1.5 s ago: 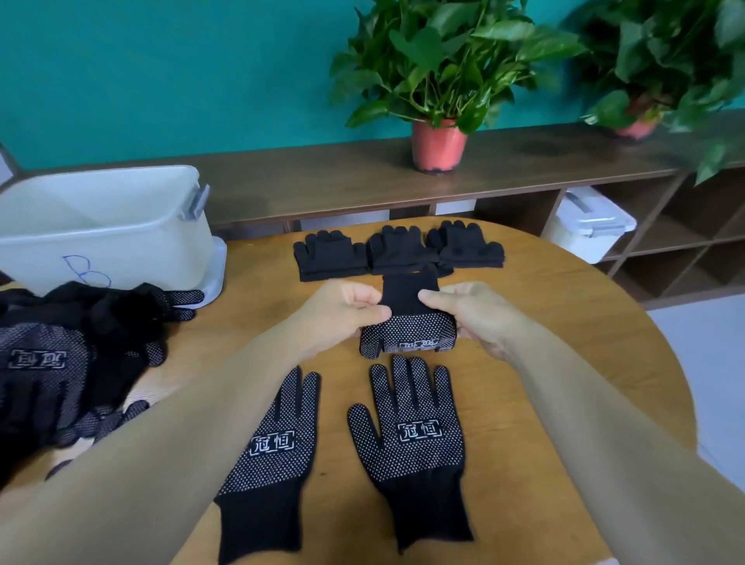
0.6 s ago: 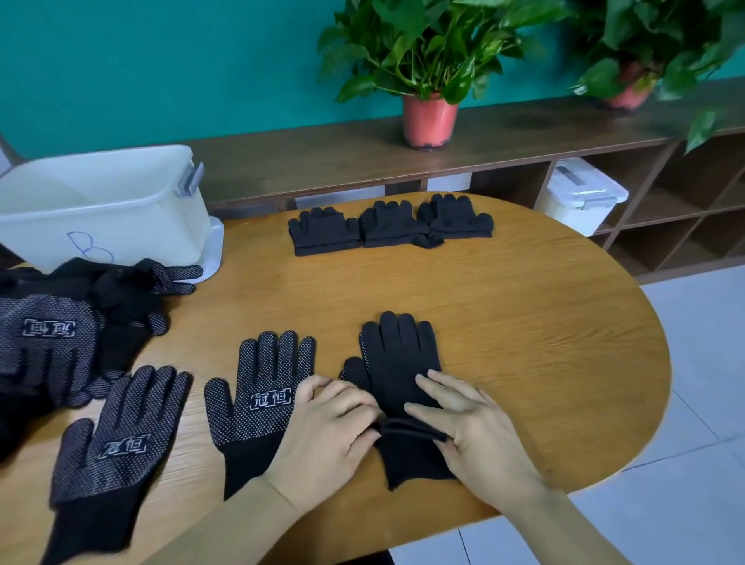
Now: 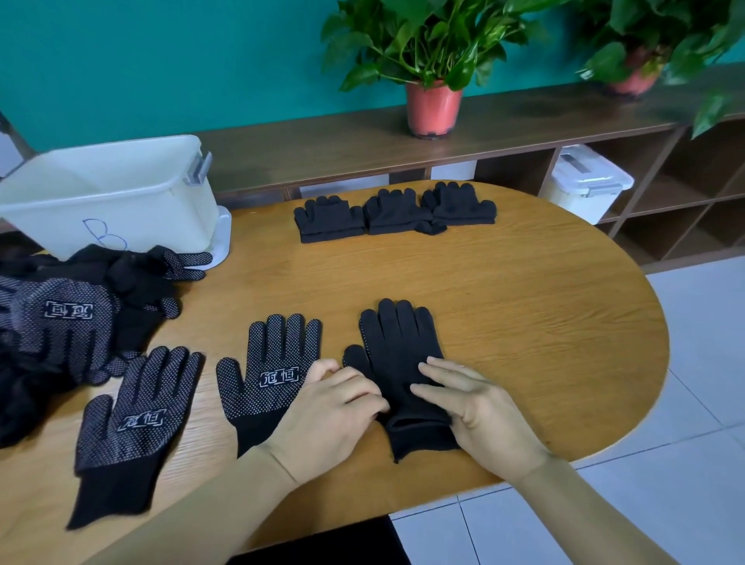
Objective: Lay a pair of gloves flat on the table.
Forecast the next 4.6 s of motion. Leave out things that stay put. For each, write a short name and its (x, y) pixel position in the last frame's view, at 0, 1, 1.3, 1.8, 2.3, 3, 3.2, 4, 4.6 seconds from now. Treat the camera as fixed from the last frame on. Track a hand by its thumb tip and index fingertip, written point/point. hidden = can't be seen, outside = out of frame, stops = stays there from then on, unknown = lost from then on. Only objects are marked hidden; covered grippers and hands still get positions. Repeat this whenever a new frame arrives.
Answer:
black dotted work glove: (399, 363) (397, 363) (400, 371) (403, 370) (405, 372) (400, 361) (399, 347) (397, 340) (400, 291)
black dotted work glove: (419, 440) hidden hidden hidden hidden (423, 410) (414, 375) (398, 353) hidden
left hand: (374, 405)/(383, 407) (421, 436)/(393, 352) (424, 419)/(383, 326) (412, 413)/(370, 313) (408, 463)/(386, 353) (412, 450)/(401, 388) (394, 395)/(380, 344) (407, 413)/(397, 353) (395, 315)/(388, 280)
right hand: (456, 417)/(413, 392) (403, 395)/(407, 340) (407, 366)/(412, 316) (410, 348)/(417, 304) (432, 383)/(432, 328) (454, 405)/(424, 369) (437, 380)/(424, 360) (406, 391)/(400, 346) (404, 302)/(402, 296)

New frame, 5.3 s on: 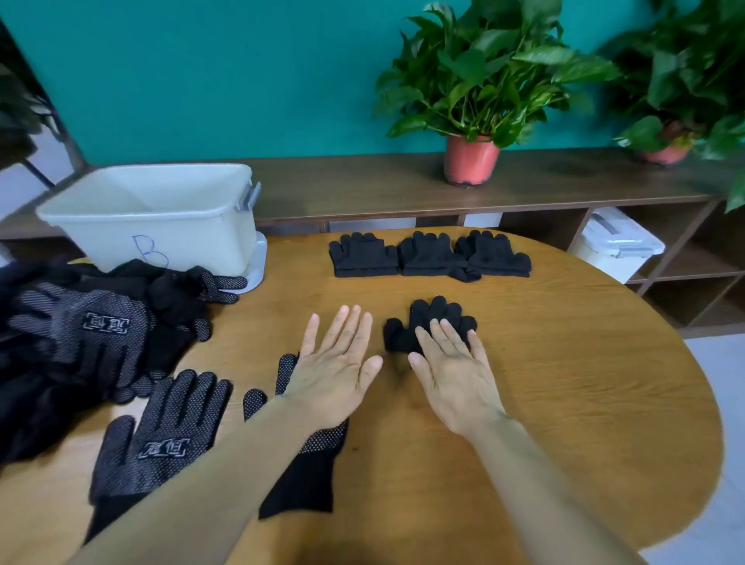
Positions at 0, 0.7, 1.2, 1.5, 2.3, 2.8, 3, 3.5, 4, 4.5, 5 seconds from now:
black dotted work glove: (196, 288) (196, 288) (196, 288) (192, 287) (150, 238) (162, 356) (196, 364) (271, 324) (298, 291) (297, 375) (299, 419)
left hand: (378, 357)/(366, 307) (166, 370)/(180, 314) (164, 305)/(162, 286) (162, 312)/(160, 284) (121, 252)/(123, 238) (166, 286)/(175, 274) (194, 335)/(206, 327) (252, 296)/(253, 314) (283, 287)/(250, 294) (270, 421)/(289, 409) (255, 450)/(272, 446)
right hand: (419, 352)/(421, 320) (236, 326)/(243, 294) (227, 297)/(213, 274) (224, 283)/(212, 283) (163, 191)/(166, 199) (179, 312)/(173, 337) (209, 309)/(213, 339) (281, 285)/(284, 306) (318, 284)/(327, 305) (314, 419)/(314, 436) (346, 484)/(309, 457)

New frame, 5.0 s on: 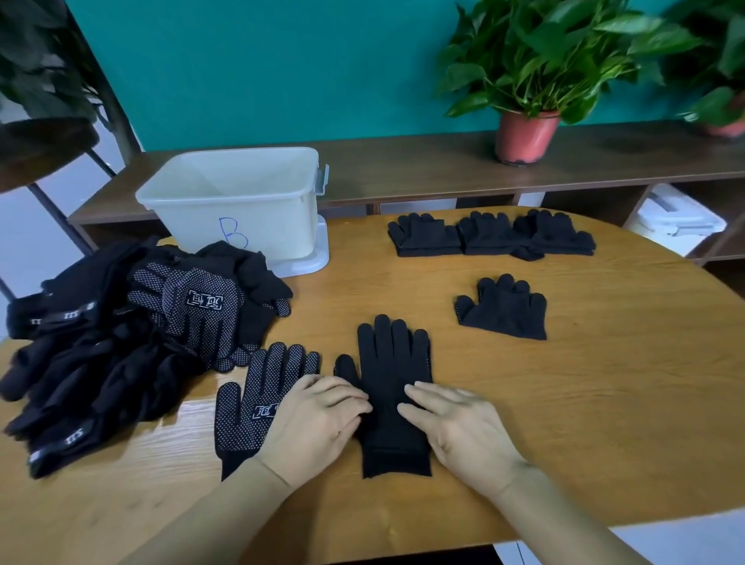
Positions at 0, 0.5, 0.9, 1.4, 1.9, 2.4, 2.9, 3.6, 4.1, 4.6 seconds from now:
black dotted work glove: (396, 466) hidden hidden hidden hidden hidden hidden (391, 399) (393, 385) (398, 389)
black dotted work glove: (392, 387) (390, 392) (392, 396) (392, 399) (390, 396) (402, 405) (396, 415) (392, 379) (391, 370) (397, 373)
left hand: (358, 413)/(370, 410) (357, 416)/(366, 416) (357, 417)/(366, 417) (356, 425)/(367, 426) (394, 376)/(377, 339) (412, 432)/(395, 367) (389, 489)/(388, 456) (388, 430)/(374, 384) (373, 383)/(349, 350) (397, 418)/(388, 363)
right hand: (436, 446)/(404, 421) (434, 437)/(403, 417) (431, 430)/(403, 421) (435, 434)/(409, 428) (396, 392)/(401, 342) (406, 414)/(415, 359) (422, 460)/(421, 395) (412, 404)/(423, 403) (411, 394)/(424, 385) (404, 416)/(405, 359)

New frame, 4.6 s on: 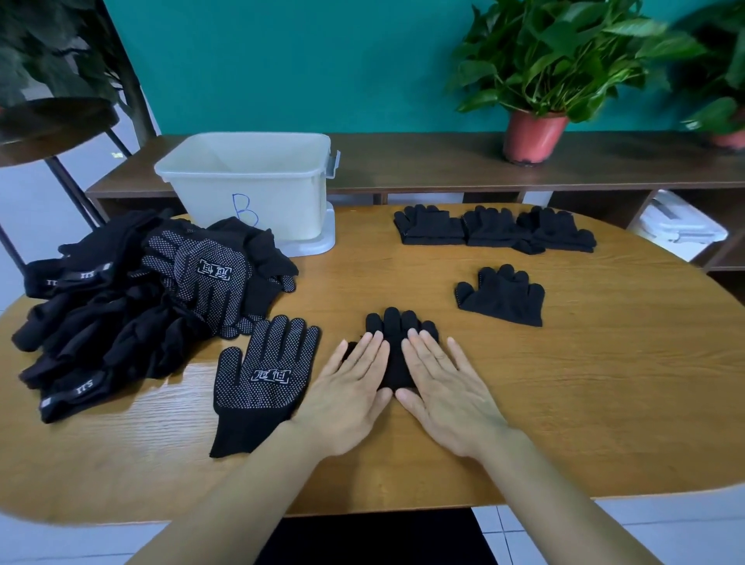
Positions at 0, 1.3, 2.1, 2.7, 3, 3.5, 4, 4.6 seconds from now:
black dotted work glove: (396, 340) (428, 318) (500, 255) (487, 313) (492, 306) (484, 296) (538, 285) (544, 273)
left hand: (394, 386)/(387, 337) (393, 353)/(420, 316) (494, 216)/(527, 188) (467, 312)/(497, 280) (486, 312)/(490, 295) (487, 299)/(497, 275) (533, 284)/(550, 265) (524, 269)/(544, 243)
right hand: (400, 384)/(404, 334) (468, 345)/(455, 307) (538, 263)/(533, 225) (525, 304)/(516, 283) (514, 320)/(512, 304) (509, 304)/(501, 277) (568, 319)/(565, 293) (581, 286)/(575, 249)

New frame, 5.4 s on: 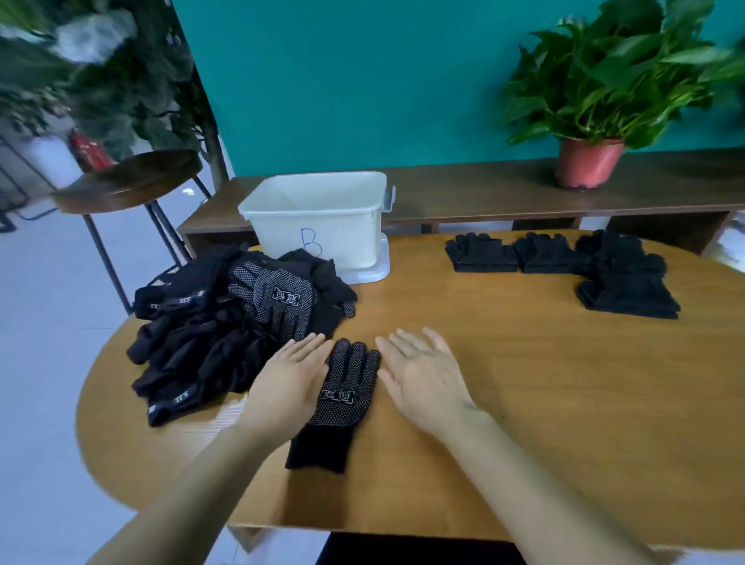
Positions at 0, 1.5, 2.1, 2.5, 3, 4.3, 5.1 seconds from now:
black dotted work glove: (336, 403) (470, 383) (476, 368) stops
black dotted work glove: (284, 301) (284, 301) (284, 301) (284, 301) (294, 309) (458, 315) (480, 300)
left hand: (325, 363)/(327, 350) (459, 395)/(448, 355) (328, 346)/(322, 315) (262, 293)/(266, 267) (278, 269)/(279, 245) (427, 275)/(414, 298) (474, 271)/(464, 289)
right hand: (382, 377)/(382, 341) (478, 410)/(479, 360) (366, 341)/(367, 309) (305, 281)/(305, 262) (297, 273)/(298, 251) (455, 260)/(481, 262) (492, 268)/(488, 279)

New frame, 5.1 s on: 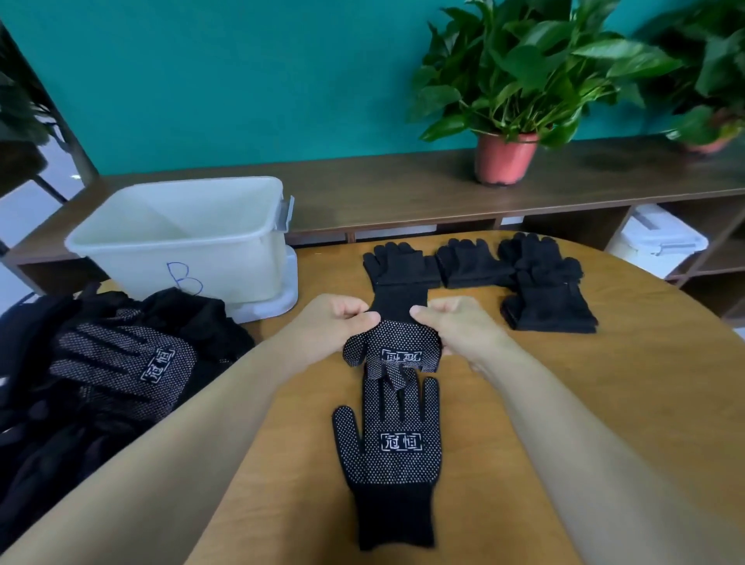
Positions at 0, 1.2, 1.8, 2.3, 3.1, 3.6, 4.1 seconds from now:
black dotted work glove: (398, 341) (401, 390) (396, 434) (395, 442) (396, 438) (396, 455) (392, 456)
left hand: (386, 315)/(376, 336) (373, 401)/(357, 418) (357, 479)/(368, 471) (352, 479)/(360, 472) (390, 416)/(384, 374) (380, 471)/(370, 398) (379, 557)/(381, 500)
right hand: (408, 306)/(404, 318) (417, 401)/(431, 425) (429, 539)/(404, 496) (452, 528)/(410, 492) (401, 428)/(419, 383) (417, 452)/(445, 396) (429, 487)/(435, 447)

